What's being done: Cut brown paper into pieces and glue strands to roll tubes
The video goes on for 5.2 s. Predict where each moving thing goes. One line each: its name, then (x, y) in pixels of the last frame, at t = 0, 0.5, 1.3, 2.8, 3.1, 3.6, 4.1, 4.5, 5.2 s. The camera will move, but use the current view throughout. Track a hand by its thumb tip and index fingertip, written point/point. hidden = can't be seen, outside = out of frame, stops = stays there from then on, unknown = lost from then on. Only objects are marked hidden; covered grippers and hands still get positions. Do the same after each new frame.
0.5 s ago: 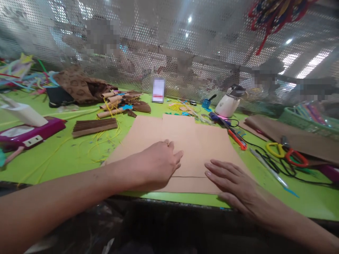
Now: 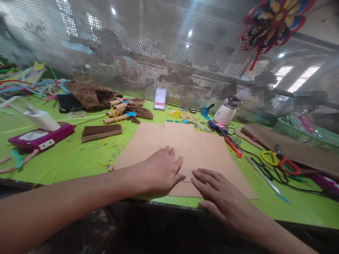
orange and black utility knife: (231, 145) (231, 145) (234, 143) (225, 183) (228, 188) (228, 192) (228, 194) (223, 195) (215, 196)
small folded brown paper sheet: (185, 167) (184, 168) (186, 164) (190, 171) stops
left hand: (186, 177)/(180, 163) (172, 178)/(178, 161) (187, 157)/(176, 157) (192, 161)/(188, 161) stops
right hand: (200, 204)/(189, 182) (205, 202)/(193, 182) (230, 150)/(225, 152) (230, 188)/(219, 181) (236, 194)/(224, 186) (237, 201)/(224, 192) (237, 203)/(223, 193) (237, 206)/(223, 197) (224, 204)/(211, 196)

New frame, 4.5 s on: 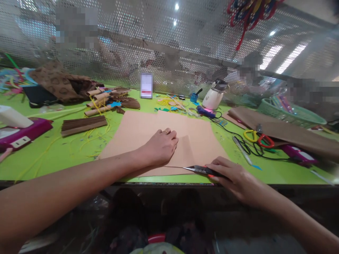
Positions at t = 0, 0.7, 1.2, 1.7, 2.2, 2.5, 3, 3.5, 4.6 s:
orange and black utility knife: (204, 171) (197, 172) (197, 169) (194, 173) (186, 173) (179, 174) (169, 189) (200, 133) (205, 139)
left hand: (178, 146)/(176, 145) (178, 147)/(175, 147) (173, 142)/(177, 144) (175, 144)/(178, 145) (174, 144)/(177, 144) (174, 144)/(176, 145) (174, 145)/(177, 145) (172, 144)/(174, 141) (172, 142)/(175, 133)
right hand: (215, 178)/(204, 173) (205, 178)/(194, 173) (200, 173)/(198, 174) (201, 178)/(192, 175) (194, 179)/(186, 177) (186, 179)/(180, 180) (184, 200)/(173, 193) (201, 135)/(201, 133) (231, 115)/(228, 114)

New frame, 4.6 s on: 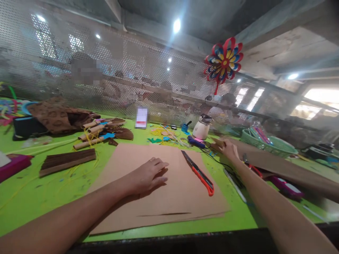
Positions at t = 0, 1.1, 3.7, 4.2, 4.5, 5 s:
small folded brown paper sheet: (167, 192) (167, 192) (158, 164) (160, 163) stops
left hand: (167, 179)/(170, 168) (162, 178)/(167, 168) (157, 148)/(169, 150) (155, 146)/(161, 144) (153, 142)/(162, 143) (161, 154)/(158, 144)
right hand: (222, 146)/(219, 146) (198, 153)/(193, 151) (172, 159)/(172, 169) unknown

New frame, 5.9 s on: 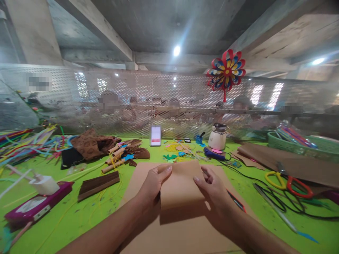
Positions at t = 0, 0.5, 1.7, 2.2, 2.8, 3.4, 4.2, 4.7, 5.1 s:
small folded brown paper sheet: (182, 186) (187, 196) (192, 211) (193, 211) (183, 215) (185, 219) (186, 217) (188, 213) (188, 212)
left hand: (177, 168)/(181, 168) (181, 175)/(185, 178) (199, 246)/(195, 216) (202, 246)/(194, 214) (194, 219)/(194, 210) (186, 219)/(192, 214) outside/(191, 236) outside/(187, 238) outside/(179, 234)
right hand: (196, 178)/(194, 168) (195, 177)/(195, 181) (191, 190)/(192, 193) (192, 190)/(192, 191) (188, 249)/(178, 221) outside/(183, 225) outside/(185, 233) outside/(199, 233) outside/(208, 232)

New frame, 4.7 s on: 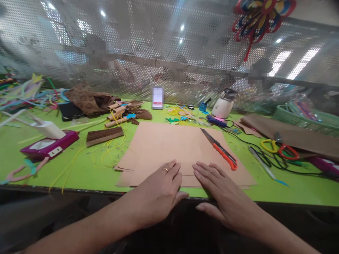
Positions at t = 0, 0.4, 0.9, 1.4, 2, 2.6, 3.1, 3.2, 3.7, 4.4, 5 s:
orange and black utility knife: (220, 150) (220, 150) (220, 150) (219, 148) (222, 156) (220, 158) (226, 175) (225, 176) (226, 177) (222, 180) (213, 182)
left hand: (186, 194)/(183, 176) (176, 190)/(176, 174) (164, 185)/(167, 179) (184, 154)/(179, 152) (188, 156)/(183, 146) (185, 154)/(181, 148) (185, 152)/(186, 142) (185, 152)/(186, 143) (193, 158)/(194, 159) stops
right hand: (199, 207)/(193, 174) (206, 203)/(200, 174) (208, 201)/(205, 172) (215, 156)/(213, 152) (228, 161)/(223, 157) (223, 161)/(217, 157) (229, 180)/(216, 172) (229, 181)/(217, 173) (230, 183)/(218, 176) (225, 185)/(215, 178) (217, 186)/(211, 183)

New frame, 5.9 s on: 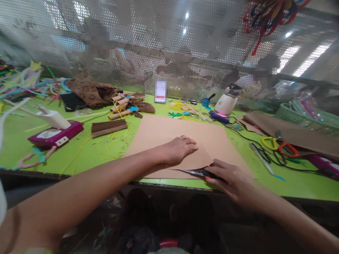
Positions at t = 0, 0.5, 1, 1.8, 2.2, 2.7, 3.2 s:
orange and black utility knife: (203, 174) (200, 175) (196, 174) (192, 185) (224, 133) (208, 130) (208, 130)
left hand: (190, 152)/(198, 150) (191, 151)/(199, 149) (191, 150)/(199, 148) (191, 151)/(199, 148) (192, 147)/(192, 147) (190, 149)/(186, 145) (187, 148)/(180, 143)
right hand: (209, 179)/(201, 176) (204, 179)/(198, 179) (202, 179)/(197, 180) (201, 194)/(193, 190) (219, 135)/(215, 133) (194, 148)/(193, 140) (197, 144)/(204, 144)

